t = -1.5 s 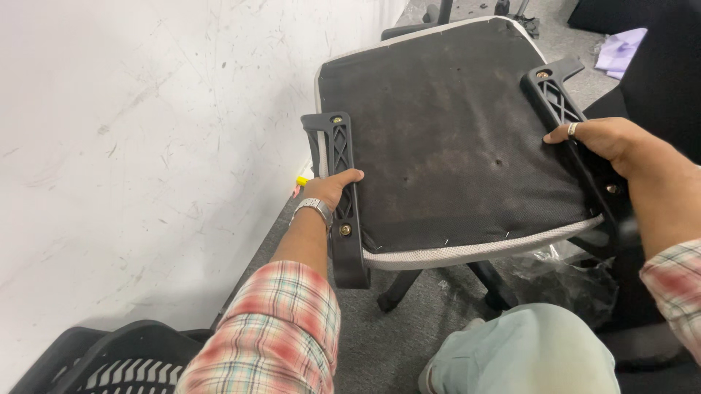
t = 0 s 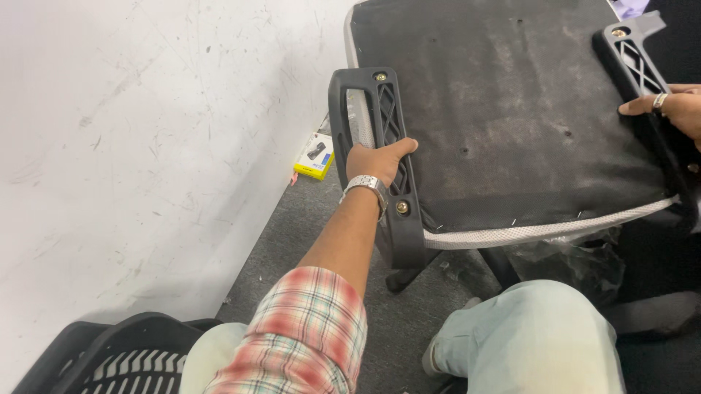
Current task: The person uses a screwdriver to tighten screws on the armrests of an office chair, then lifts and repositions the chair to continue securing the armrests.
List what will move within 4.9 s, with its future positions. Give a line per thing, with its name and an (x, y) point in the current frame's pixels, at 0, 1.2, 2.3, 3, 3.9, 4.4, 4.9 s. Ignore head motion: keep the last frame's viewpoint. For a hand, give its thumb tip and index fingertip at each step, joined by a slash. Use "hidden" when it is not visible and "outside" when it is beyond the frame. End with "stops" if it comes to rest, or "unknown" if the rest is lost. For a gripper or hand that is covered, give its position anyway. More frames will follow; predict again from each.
office chair seat with armrests: (506, 115) (447, 118) (539, 99) (527, 117) (408, 147) stops
left hand: (414, 144)/(367, 150) (347, 155)/(316, 162) (447, 124)/(419, 144) (441, 153)/(392, 165) (316, 223)/(286, 206) (318, 236)/(287, 218) (326, 233)/(296, 219)
right hand: (622, 114)/(632, 116) (568, 109)/(584, 106) (622, 85)/(631, 81) (617, 96)/(625, 76) (544, 181)/(569, 124) (547, 174)/(587, 104) (546, 166)/(571, 98)

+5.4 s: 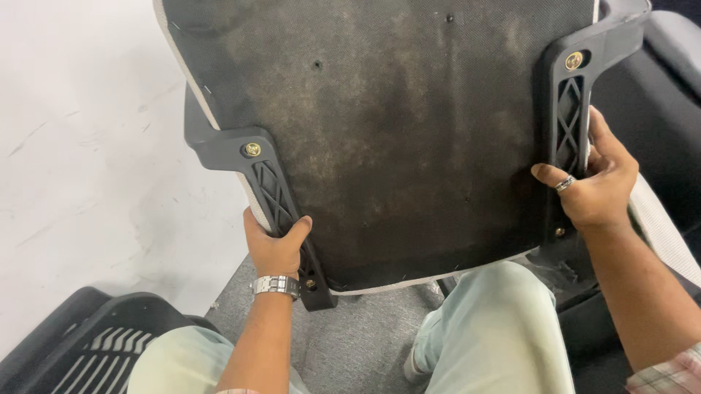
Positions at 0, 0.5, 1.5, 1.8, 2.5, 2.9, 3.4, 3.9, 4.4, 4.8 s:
office chair seat with armrests: (396, 126) (345, 146) (323, 183) (331, 182) (356, 180) (355, 190) (346, 213) (344, 207) (376, 183) (398, 179)
left hand: (305, 218)/(272, 198) (257, 252)/(216, 230) (240, 276)/(204, 266) (249, 268)/(217, 260) (272, 253)/(244, 246) (274, 251)/(247, 246) (271, 262)/(244, 260) (274, 265)/(238, 262) (310, 233)/(265, 232) (329, 224)/(292, 223)
right hand: (537, 170)/(573, 105) (487, 181)/(522, 116) (454, 207)/(474, 160) (462, 207)/(480, 162) (486, 207)/(507, 162) (478, 207)/(493, 165) (458, 215)/(468, 181) (454, 210)/(464, 177) (485, 190)/(489, 167) (506, 190)/(508, 171)

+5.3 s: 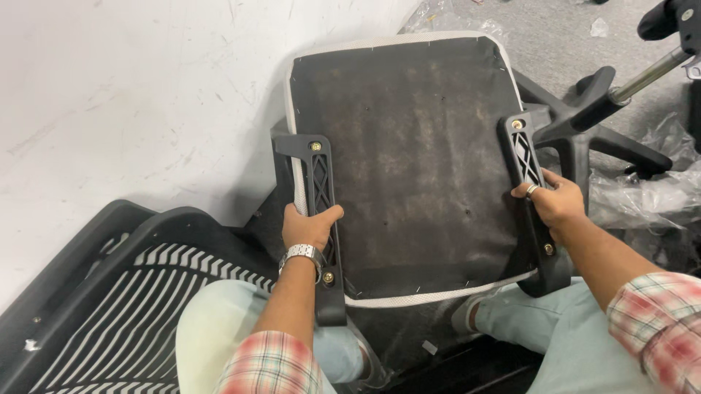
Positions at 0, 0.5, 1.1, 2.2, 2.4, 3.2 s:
office chair seat with armrests: (411, 170) (384, 200) (389, 206) (376, 191) (375, 192) (397, 202)
left hand: (340, 210)/(304, 205) (324, 258)/(285, 257) (329, 259)/(296, 258) (313, 249)/(280, 244) (317, 248)/(273, 245) (339, 273)/(295, 279)
right hand: (519, 192)/(525, 168) (497, 204)/(500, 176) (499, 214)/(506, 185) (482, 209)/(494, 179) (480, 209)/(492, 178) (492, 225)/(504, 227)

